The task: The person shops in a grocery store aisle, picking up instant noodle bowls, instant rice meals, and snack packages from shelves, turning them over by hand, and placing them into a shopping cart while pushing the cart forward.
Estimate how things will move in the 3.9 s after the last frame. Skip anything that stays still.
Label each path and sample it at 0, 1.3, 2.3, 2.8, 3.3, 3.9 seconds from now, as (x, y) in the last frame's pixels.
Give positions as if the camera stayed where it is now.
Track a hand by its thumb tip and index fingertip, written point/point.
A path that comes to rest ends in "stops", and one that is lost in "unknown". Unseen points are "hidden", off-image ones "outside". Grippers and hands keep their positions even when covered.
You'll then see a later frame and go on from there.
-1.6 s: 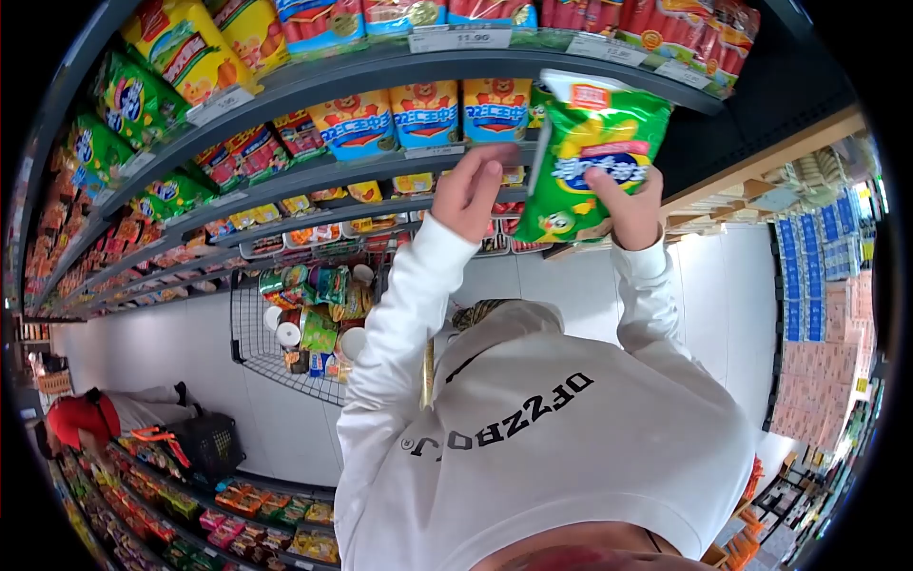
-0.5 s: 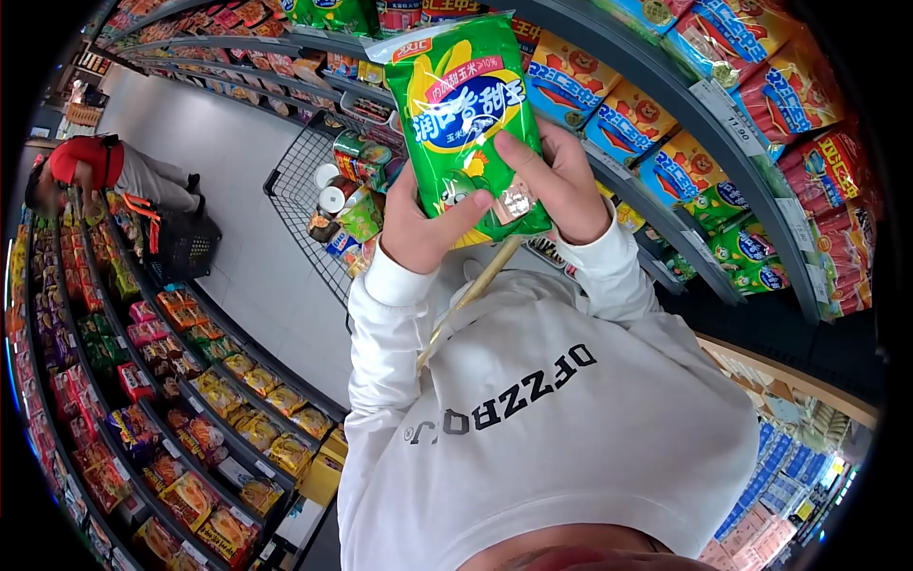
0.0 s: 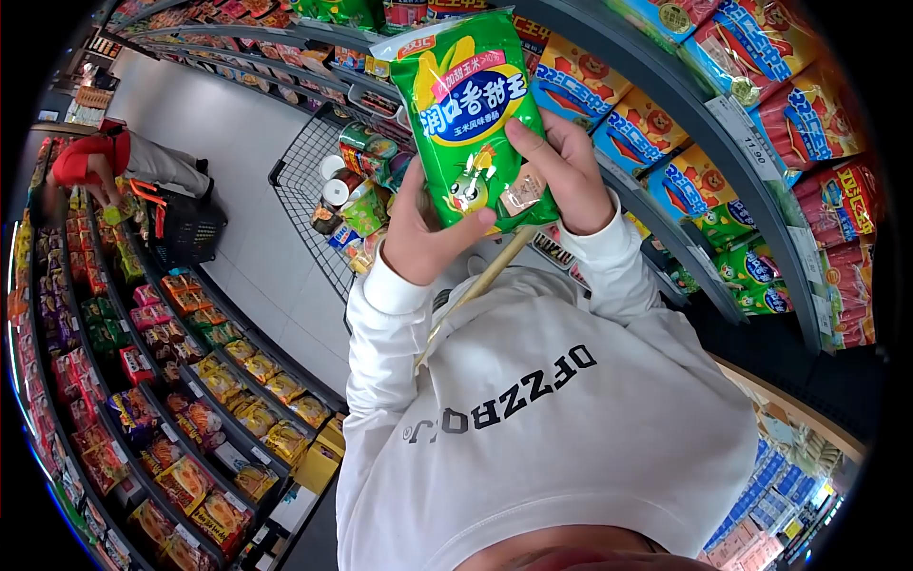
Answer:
green corn sausage bag: (471, 121) (328, 176) (350, 248) (310, 242) (329, 241) (329, 241)
wire shopping cart with gold handle: (347, 200) (347, 200) (347, 200) (357, 210) (368, 200) (361, 193)
left hand: (492, 210)/(459, 142) (400, 183)/(382, 153) (387, 254)/(376, 247) (346, 260)/(319, 256) (405, 262)/(405, 259) (400, 266)/(388, 262)
right hand: (513, 125)/(487, 115) (459, 195)/(460, 170) (431, 242)/(434, 254) (444, 251)/(446, 249) (447, 246)/(446, 244) (427, 238)/(424, 227)

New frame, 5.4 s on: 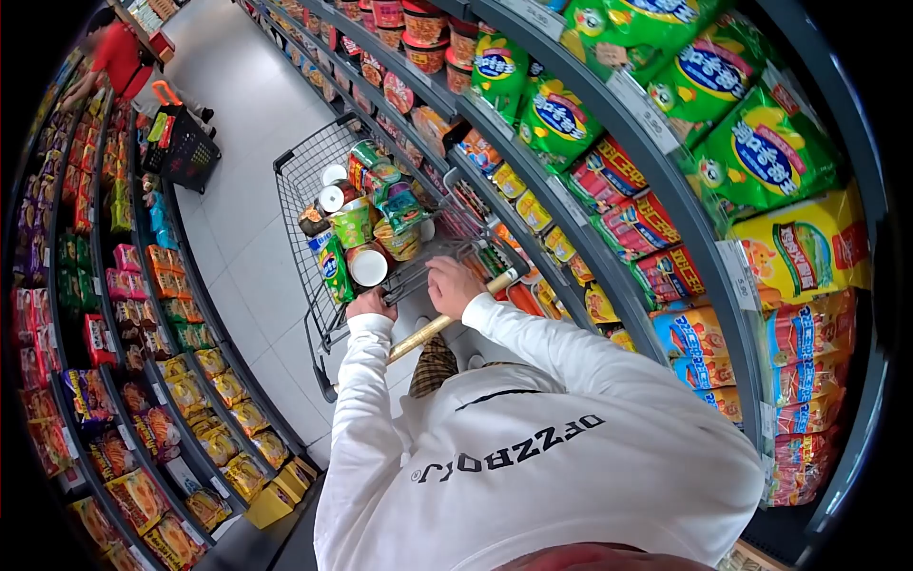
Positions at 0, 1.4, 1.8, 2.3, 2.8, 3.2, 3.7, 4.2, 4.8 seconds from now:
wire shopping cart with gold handle: (378, 236) (305, 142) (298, 123) (287, 112) (270, 108) (277, 113) (280, 107) (267, 78) (267, 78)
red tomato beef instant rice tub: hidden (427, 26) (427, 26) (427, 26) (427, 26) (427, 26) (430, 25) (368, 27) (322, 6)
left hand: (390, 302)/(383, 295) (318, 204)/(315, 198) (300, 179)/(301, 175) (292, 163)/(292, 158) (289, 154)/(284, 149) (289, 154)/(284, 147) (288, 151)/(284, 145) (291, 80)/(296, 49) (282, 2)/outside
right hand: (435, 285)/(436, 282) (349, 169)/(352, 170) (329, 147)/(333, 145) (317, 127)/(320, 126) (317, 116)/(317, 116) (392, 41)/(423, 26) (403, 15)/(453, 10) (331, 35)/(388, 5) outside

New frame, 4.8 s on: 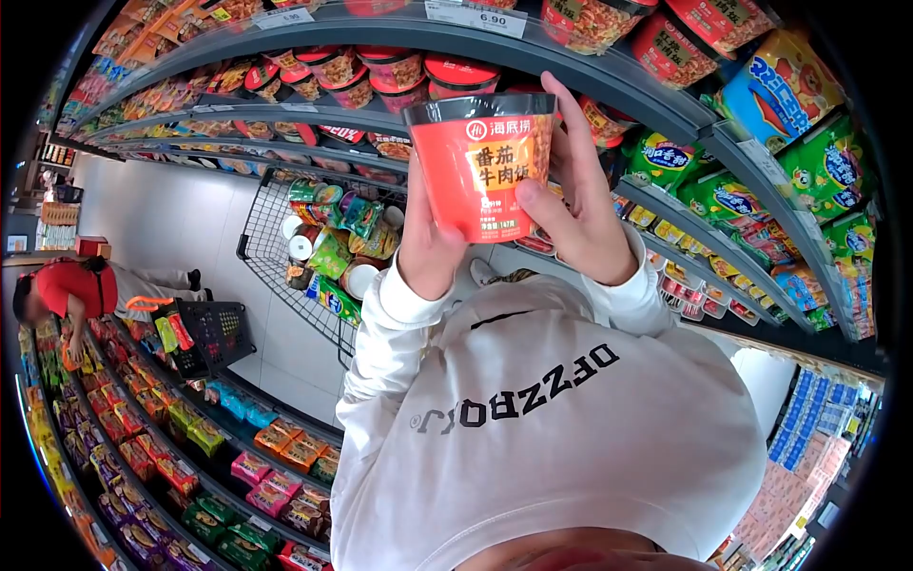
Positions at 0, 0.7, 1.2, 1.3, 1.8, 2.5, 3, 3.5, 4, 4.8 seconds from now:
wire shopping cart with gold handle: (331, 257) (331, 257) (331, 257) (331, 257) (331, 257) (331, 271) (327, 263) (319, 262) (320, 259) (307, 252)
red tomato beef instant rice tub: (482, 167) (470, 168) (446, 158) (442, 158) (387, 210) (328, 249) (306, 227) (283, 224) (240, 243) (240, 243)
left hand: (464, 221)/(441, 132) (432, 204)/(445, 150) (381, 193)/(440, 147) (378, 195)/(438, 147) (382, 242)/(409, 207) (426, 357)/(408, 350) (424, 362)/(410, 352) (412, 356)/(400, 349) (409, 352)/(401, 354) (381, 336)/(377, 339)
right hand: (515, 189)/(554, 84) (514, 223)/(543, 81) (488, 239)/(523, 87) (487, 236)/(522, 84) (448, 242)/(438, 133) (361, 254)/(324, 226) (336, 228)/(301, 207) (304, 214)/(280, 208) (373, 278)/(366, 271) (391, 271)/(399, 268)

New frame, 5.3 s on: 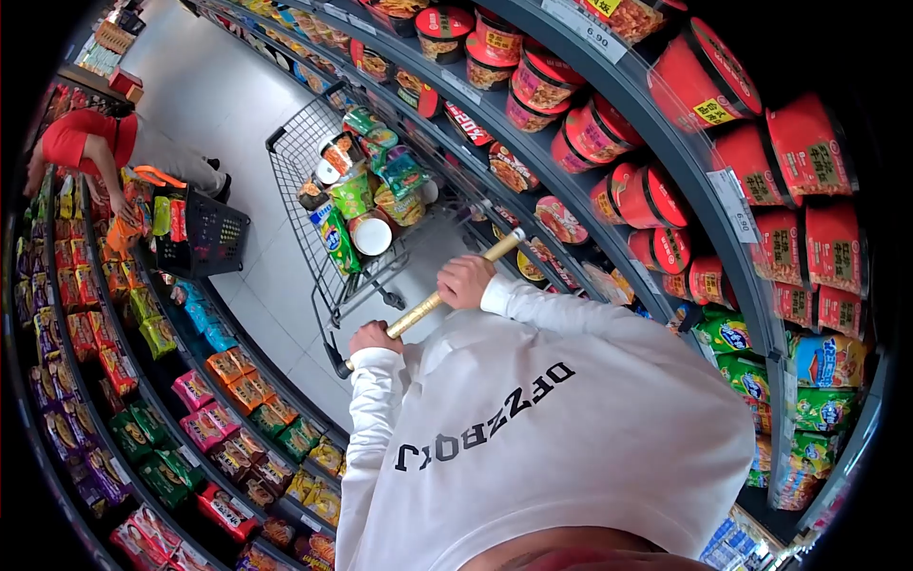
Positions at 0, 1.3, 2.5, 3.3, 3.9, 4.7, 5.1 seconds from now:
wire shopping cart with gold handle: (371, 207) (321, 153) (264, 115) (244, 98) stops
left hand: (393, 334)/(387, 333) (315, 261)/(311, 263) (245, 178)/(243, 180) (216, 155)/(212, 158) (207, 143)/(203, 146) (204, 132)/(201, 135) (203, 133)/(201, 137)
right hand: (445, 284)/(453, 285) (355, 212)/(365, 207) (274, 129)/(282, 126) (238, 104)/(246, 103) (229, 98)/(235, 96) (339, 45)/(366, 38) (330, 24)/(345, 28)

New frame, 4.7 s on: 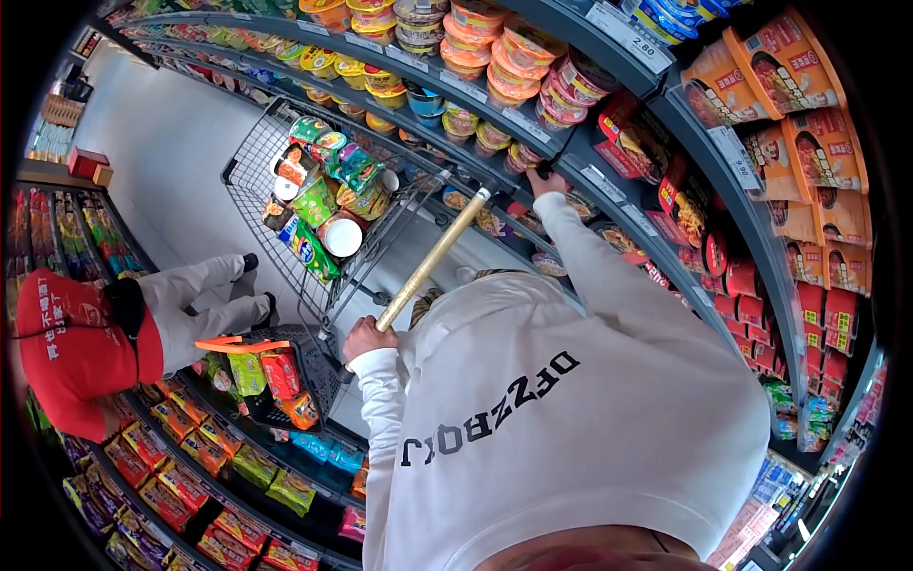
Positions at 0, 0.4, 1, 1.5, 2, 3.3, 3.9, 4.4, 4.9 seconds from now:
red and gold noodle cup: (522, 157) (521, 157) (554, 202) (512, 195) (472, 191) (412, 215) (370, 204) (363, 185) (270, 200)
left hand: (384, 324)/(377, 327) (384, 326)/(377, 330) (447, 277)/(428, 237) (514, 235)/(482, 166) (463, 245)/(451, 178) (423, 286)/(389, 196) (383, 254)/(360, 200) (378, 267)/(365, 246) (384, 303)/(355, 276)
right hand: (525, 170)/(550, 161) (514, 139)/(518, 138) (550, 204)/(572, 181) (549, 161)/(535, 142) (520, 145)/(512, 136) (454, 156)/(439, 147) (397, 269)/(396, 131) (379, 221)/(380, 142) (280, 218)/(267, 176)

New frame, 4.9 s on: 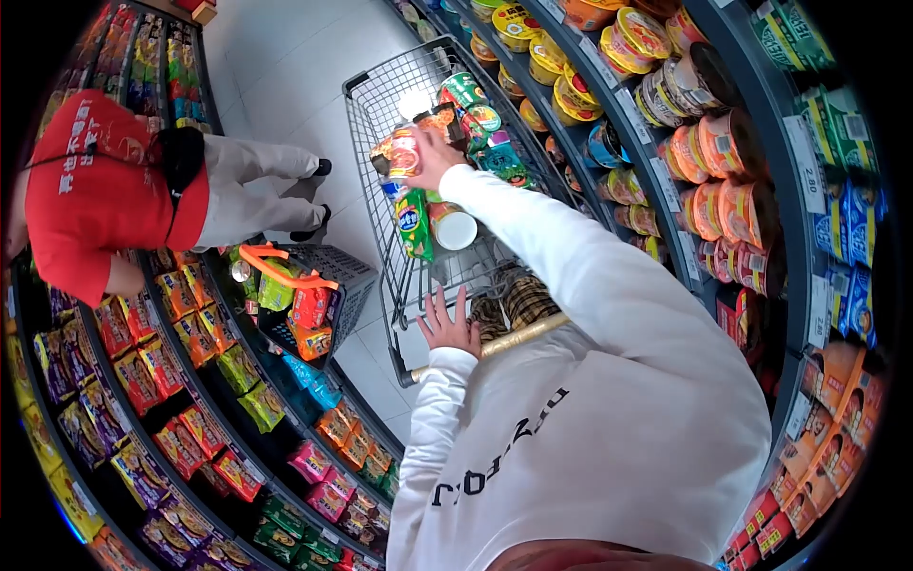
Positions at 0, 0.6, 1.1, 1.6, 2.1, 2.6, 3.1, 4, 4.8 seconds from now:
wire shopping cart with gold handle: (442, 193) (452, 191) (454, 194) (452, 188) (438, 159) (436, 142) (439, 138) (475, 101) (475, 101)
red and gold noodle cup: (404, 153) (375, 143) stops
dark noodle cup with blue lid: (606, 143) (606, 143) (606, 143) (606, 143) (606, 143) (606, 143) (600, 143) (602, 139) (577, 120)
left hand: (474, 326)/(460, 287) (470, 309)/(454, 285) (471, 293)/(466, 264) (465, 285)/(462, 258) (452, 260)/(447, 237) (442, 242)/(438, 219) (448, 242)/(436, 216) (613, 163)/(599, 112) (594, 145)/(564, 98)
right hand: (408, 181)/(414, 127) (478, 240)/(476, 228) (541, 286)/(540, 274) (540, 277)/(543, 274) (594, 199)/(602, 182) (589, 148)/(624, 147) (592, 156)/(621, 137) (603, 175)/(625, 154) (591, 181)/(596, 169)

